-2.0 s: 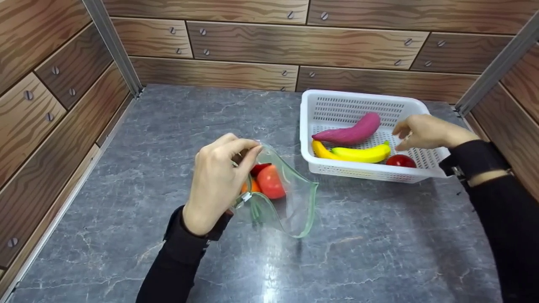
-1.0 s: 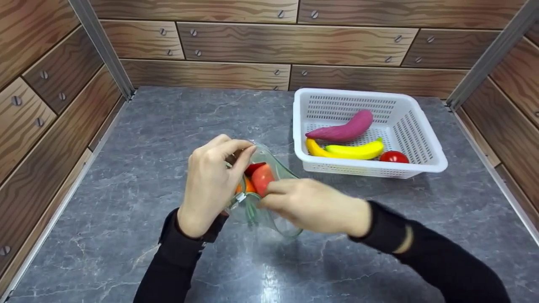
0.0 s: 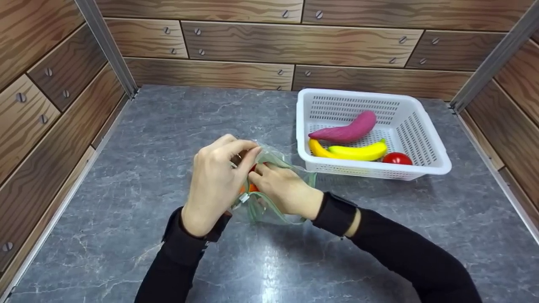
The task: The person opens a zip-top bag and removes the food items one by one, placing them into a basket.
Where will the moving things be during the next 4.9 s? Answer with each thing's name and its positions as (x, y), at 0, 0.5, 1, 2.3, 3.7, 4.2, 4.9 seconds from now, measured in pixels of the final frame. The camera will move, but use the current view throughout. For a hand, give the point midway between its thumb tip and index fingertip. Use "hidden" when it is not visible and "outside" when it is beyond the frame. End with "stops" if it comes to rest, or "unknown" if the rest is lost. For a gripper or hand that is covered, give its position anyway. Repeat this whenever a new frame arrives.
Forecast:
pinkish-red apple: (266, 175) (265, 171) (259, 179) (365, 138) (382, 131) (384, 137) (388, 139)
right hand: (267, 191) (268, 173) (269, 190) (361, 148) (383, 135) (386, 139) (368, 118)

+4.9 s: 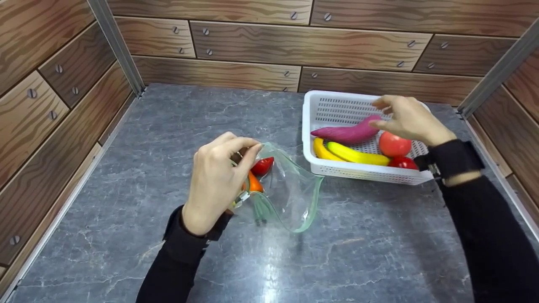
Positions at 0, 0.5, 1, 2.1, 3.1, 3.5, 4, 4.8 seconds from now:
clear zip-top bag with green trim: (280, 188) (279, 187) (270, 187) (269, 184) (271, 185) (270, 187) (275, 189) (280, 180)
orange carrot with green top: (253, 183) (253, 183) (253, 183) (249, 191) (255, 181) (264, 184) (302, 185) (397, 177)
right hand: (375, 121) (333, 157) (276, 188) (254, 188) (260, 185) (279, 189) (325, 195) (416, 187)

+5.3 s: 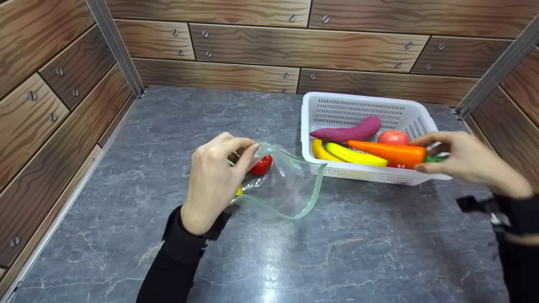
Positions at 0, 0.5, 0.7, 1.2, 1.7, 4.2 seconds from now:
clear zip-top bag with green trim: (280, 182) (280, 181) (279, 182) (280, 182) (280, 182) (268, 173)
orange carrot with green top: (395, 153) (369, 147) (364, 147) (365, 148) (356, 146) (356, 146)
red bell pepper: (260, 166) (260, 166) (260, 166) (260, 166) (260, 166) (255, 177)
right hand: (414, 162) (386, 153) (383, 154) (382, 154) (370, 149) (257, 175)

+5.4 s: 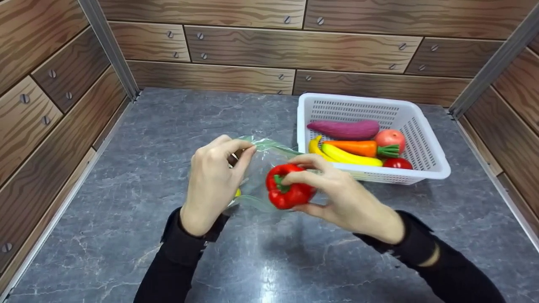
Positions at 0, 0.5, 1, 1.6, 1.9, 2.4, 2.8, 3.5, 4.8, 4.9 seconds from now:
clear zip-top bag with green trim: (261, 173) (273, 175) (273, 175) (274, 175) (274, 174) (273, 175) (273, 174) (264, 174) (266, 183) (265, 182)
red bell pepper: (289, 187) (341, 169) (349, 134) (325, 132) stops
right hand: (296, 200) (348, 180) (349, 142) (325, 138) (323, 138) (328, 131) (335, 125) (283, 190) (229, 211) unknown

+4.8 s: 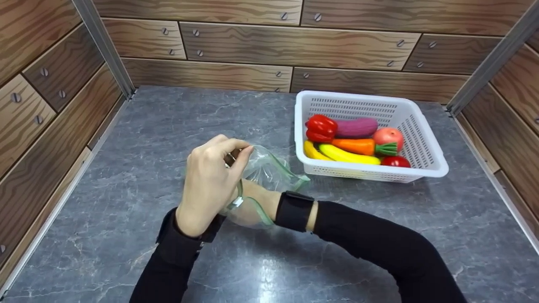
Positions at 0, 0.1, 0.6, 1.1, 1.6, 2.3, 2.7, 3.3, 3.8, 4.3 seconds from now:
yellow potato: hidden hidden hidden (246, 189) (266, 180) (344, 150) (356, 141) (352, 143) (352, 146) (348, 146)

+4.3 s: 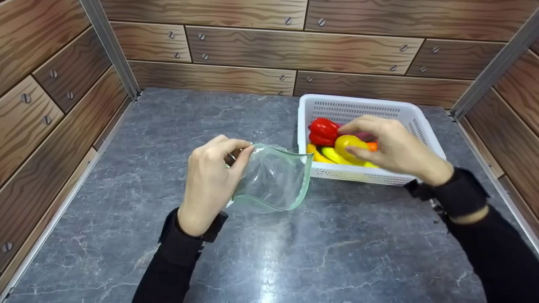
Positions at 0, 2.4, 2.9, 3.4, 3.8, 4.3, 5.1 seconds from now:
clear zip-top bag with green trim: (269, 178) (218, 170) (220, 171) (233, 169) (247, 167) (249, 166) hidden
dark purple eggplant: hidden hidden hidden hidden (267, 173) (318, 165) hidden
left hand: (261, 154) (277, 165) (274, 161) (270, 157) (267, 156) (261, 153) unknown

